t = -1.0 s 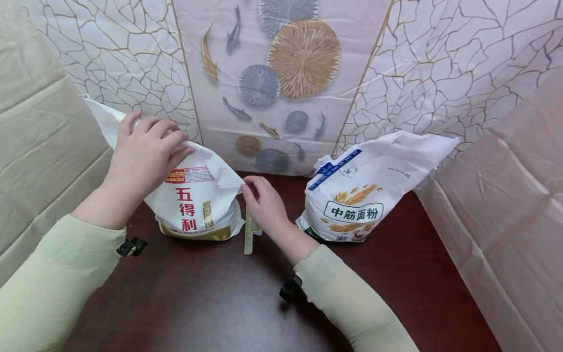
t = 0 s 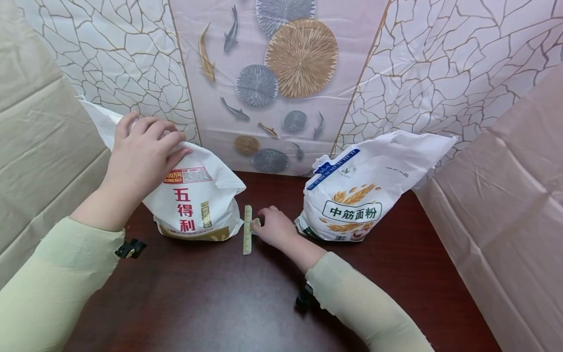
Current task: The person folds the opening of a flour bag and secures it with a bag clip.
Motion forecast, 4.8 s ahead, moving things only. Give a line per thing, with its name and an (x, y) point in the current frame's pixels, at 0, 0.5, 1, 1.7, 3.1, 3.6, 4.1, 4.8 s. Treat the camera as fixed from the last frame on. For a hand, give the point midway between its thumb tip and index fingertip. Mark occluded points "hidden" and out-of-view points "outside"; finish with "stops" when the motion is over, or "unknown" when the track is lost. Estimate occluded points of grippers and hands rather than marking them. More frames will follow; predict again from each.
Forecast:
pale yellow-green bag clip: (249, 230) (249, 229) (252, 229) (255, 227) (257, 210) (258, 205) (257, 194) (250, 185)
right hand: (262, 219) (261, 226) (262, 224) (266, 219) (268, 206) (268, 200) (269, 191) (262, 184)

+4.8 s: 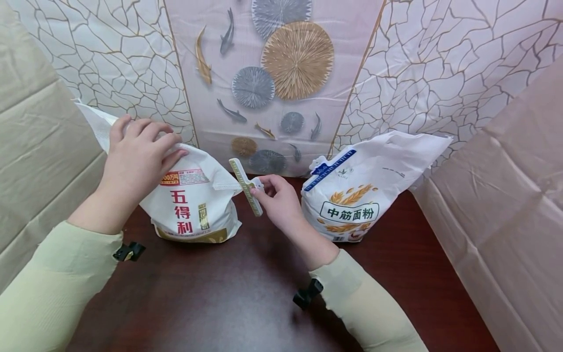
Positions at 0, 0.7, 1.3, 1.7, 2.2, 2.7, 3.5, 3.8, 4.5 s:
pale yellow-green bag clip: (247, 187) (238, 177) (230, 170) (226, 169) (221, 172) (210, 167) (207, 165) (207, 165) hidden
right hand: (259, 185) (250, 176) (246, 171) (242, 168) (235, 169) (226, 165) (221, 162) (222, 163) unknown

